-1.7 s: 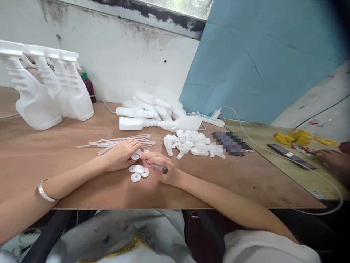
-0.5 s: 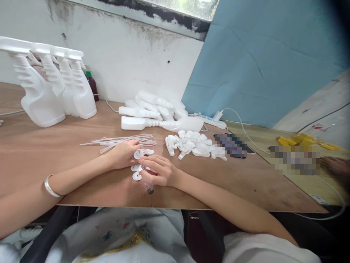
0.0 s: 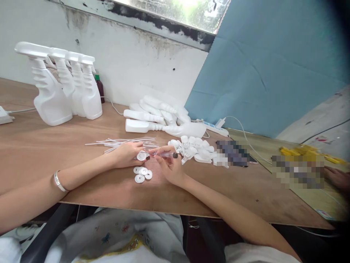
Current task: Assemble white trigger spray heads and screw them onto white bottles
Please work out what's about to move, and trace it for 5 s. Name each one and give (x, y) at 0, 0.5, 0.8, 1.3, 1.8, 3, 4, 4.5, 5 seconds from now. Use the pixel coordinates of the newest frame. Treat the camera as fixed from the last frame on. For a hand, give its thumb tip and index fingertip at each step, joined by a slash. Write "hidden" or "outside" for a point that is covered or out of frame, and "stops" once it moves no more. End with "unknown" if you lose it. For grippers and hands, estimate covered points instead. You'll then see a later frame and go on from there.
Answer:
small clear-handled screwdriver: (163, 155) (167, 150) (164, 156) (163, 149) (164, 148) (162, 155) (147, 166) stops
white trigger spray head: (143, 155) (143, 157) (142, 157) (143, 158) (143, 158) (143, 150) (147, 146) (150, 150) (167, 139)
left hand: (145, 160)/(144, 157) (144, 161)/(145, 156) (144, 161)/(143, 156) (144, 162)/(144, 155) (143, 161)/(145, 155) (143, 154)/(143, 149) (147, 146)/(140, 153) (149, 153)/(147, 150) (145, 145)/(143, 144)
right hand: (157, 157)/(159, 153) (161, 149)/(165, 148) (156, 159)/(157, 155) (158, 149)/(161, 148) (162, 146)/(163, 147) (160, 149)/(161, 151) (154, 156)/(156, 143) (156, 156)/(157, 149) (170, 142)/(168, 140)

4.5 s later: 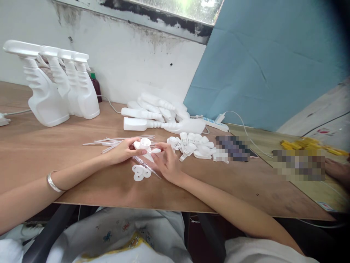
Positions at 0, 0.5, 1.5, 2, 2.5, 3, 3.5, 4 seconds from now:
white trigger spray head: (146, 148) (160, 136) (170, 133) (170, 136) stops
white plastic bottle: (46, 101) (46, 101) (46, 101) (46, 101) (46, 101) (46, 101) (45, 99) (41, 78)
white trigger spray head with dip tube: (24, 50) (24, 50) (24, 50) (24, 50) (24, 50) (24, 50) (20, 47) outside
left hand: (148, 151)/(145, 148) (143, 143)/(141, 142) (141, 144)/(140, 146) (141, 144)/(140, 146) (141, 145)/(140, 146) (116, 114)/(115, 110) (54, 102)/(35, 108) (59, 95)/(51, 95)
right hand: (154, 154)/(155, 147) (168, 139)/(167, 138) (179, 132)/(177, 132) (180, 134)/(176, 134) (183, 131)/(180, 130) (161, 154)/(157, 156) (152, 166)/(148, 167) (151, 167)/(147, 165)

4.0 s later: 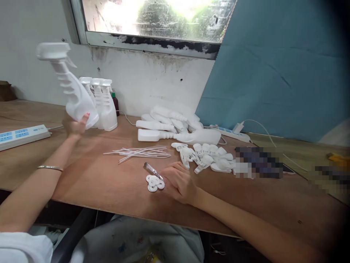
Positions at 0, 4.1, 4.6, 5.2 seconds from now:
white plastic bottle: (80, 102) (139, 140) (137, 140) (136, 137)
white trigger spray head with dip tube: (54, 53) (175, 169) stops
left hand: (89, 112)/(83, 112) (124, 122)/(128, 124) (122, 123)/(131, 127) (117, 119)/(129, 121)
right hand: (164, 178)/(160, 175) (167, 164)/(163, 168) (167, 164)/(164, 168) (170, 161)/(166, 166)

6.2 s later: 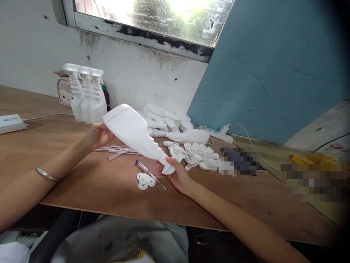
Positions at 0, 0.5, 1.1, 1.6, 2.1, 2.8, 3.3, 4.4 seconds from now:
white plastic bottle: (131, 130) (134, 131) (132, 134) (129, 133) (102, 112) (100, 111) hidden (109, 125)
left hand: (112, 127)/(118, 112) (117, 122)/(117, 116) (119, 120)/(123, 120) (114, 118)/(118, 116) (80, 111)/(84, 110) (83, 116)/(89, 114) unknown
right hand: (166, 157)/(158, 162) (165, 158)/(157, 163) (164, 159)/(157, 165) (164, 158)/(156, 163) (170, 156)/(161, 158) stops

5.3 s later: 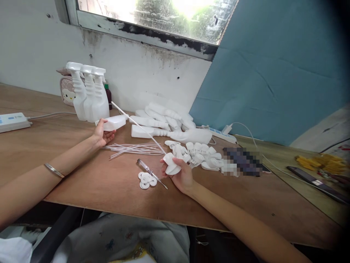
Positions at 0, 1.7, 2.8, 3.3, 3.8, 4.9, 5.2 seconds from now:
white plastic bottle: (113, 123) (120, 129) stops
white trigger spray head with dip tube: (172, 164) (170, 165) (126, 166) (125, 166) (143, 156) (146, 157) (147, 161)
left hand: (108, 122)/(111, 125) (117, 127)/(110, 123) (140, 140)/(139, 153) (140, 144)/(141, 153) (156, 153)/(150, 159) (150, 156)/(152, 151) (150, 159)/(152, 154)

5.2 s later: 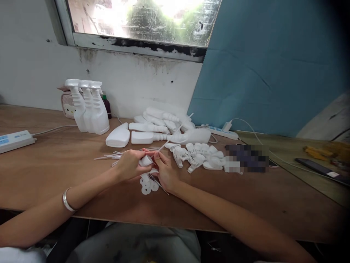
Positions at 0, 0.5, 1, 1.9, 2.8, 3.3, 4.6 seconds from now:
left hand: (150, 164)/(152, 159) (151, 165)/(151, 159) (151, 165)/(149, 166) (153, 165)/(145, 169) (152, 166)/(153, 161) (152, 166)/(152, 165) (153, 167)/(149, 169)
right hand: (155, 151)/(146, 152) (150, 157)/(147, 155) (150, 157)/(151, 161) (151, 156)/(153, 161) (151, 157)/(153, 161) (152, 156)/(154, 161) (154, 155)/(155, 161)

